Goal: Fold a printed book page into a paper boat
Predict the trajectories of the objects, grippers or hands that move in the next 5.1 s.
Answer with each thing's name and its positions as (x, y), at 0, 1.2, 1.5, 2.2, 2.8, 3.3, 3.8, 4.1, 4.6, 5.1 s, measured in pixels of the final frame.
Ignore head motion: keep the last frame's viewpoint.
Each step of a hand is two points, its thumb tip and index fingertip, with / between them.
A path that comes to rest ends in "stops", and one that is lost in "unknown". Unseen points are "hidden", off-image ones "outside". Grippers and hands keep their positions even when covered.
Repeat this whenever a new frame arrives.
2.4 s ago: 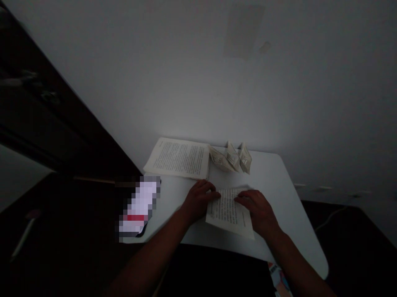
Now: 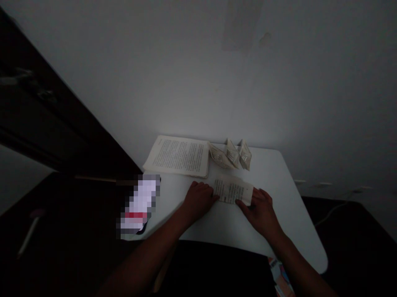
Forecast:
printed book page being folded: (233, 192) (229, 189) (228, 188) (229, 190) (229, 190) (229, 190) (226, 187) (226, 187) (228, 190) (229, 190)
right hand: (239, 203)/(237, 196) (226, 197)/(250, 178) (222, 197)/(249, 178) (231, 199)/(253, 181) (242, 200)/(255, 182) (249, 200)/(257, 184) (223, 198)/(225, 189) (219, 198)/(220, 190) (240, 200)/(242, 192) (249, 192)/(253, 182)

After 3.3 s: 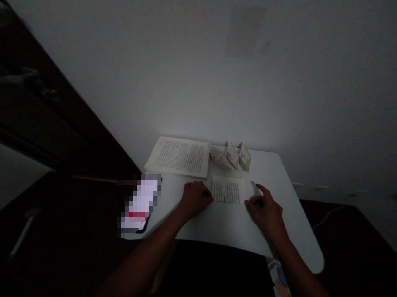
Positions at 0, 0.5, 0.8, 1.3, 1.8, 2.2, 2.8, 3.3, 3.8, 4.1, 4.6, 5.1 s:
printed book page being folded: (229, 191) (226, 188) (226, 188) (229, 190) (230, 190) (230, 189) (232, 198) (234, 200) (228, 198) stops
right hand: (249, 201)/(257, 185) (224, 199)/(226, 190) (220, 199)/(221, 191) (240, 201)/(242, 193) (249, 193)/(252, 184) (242, 187)/(246, 177) (249, 198)/(249, 197) (251, 201)/(253, 185) (235, 218)/(224, 208) (228, 219)/(220, 210) (227, 213)/(222, 208) (228, 214)/(224, 205)

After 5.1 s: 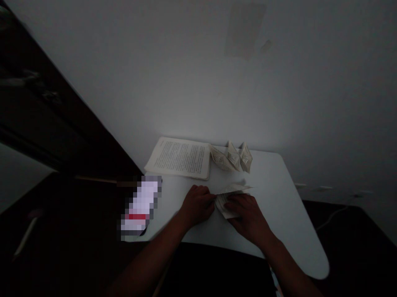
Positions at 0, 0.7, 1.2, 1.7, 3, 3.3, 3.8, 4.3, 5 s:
printed book page being folded: (230, 197) (231, 195) (230, 194) (230, 193) (230, 189) stops
left hand: (213, 205)/(216, 199) (213, 204)/(218, 197) (213, 205)/(220, 195) (212, 203)/(219, 197) (211, 200)/(215, 196) (211, 199)/(214, 196) (209, 200)/(214, 196) stops
right hand: (229, 216)/(225, 207) (230, 216)/(226, 205) (230, 216)/(226, 206) (229, 216)/(226, 206) (229, 212)/(227, 206) (231, 208)/(228, 205) (233, 206)/(229, 203) (235, 202)/(232, 206) (235, 199)/(235, 203)

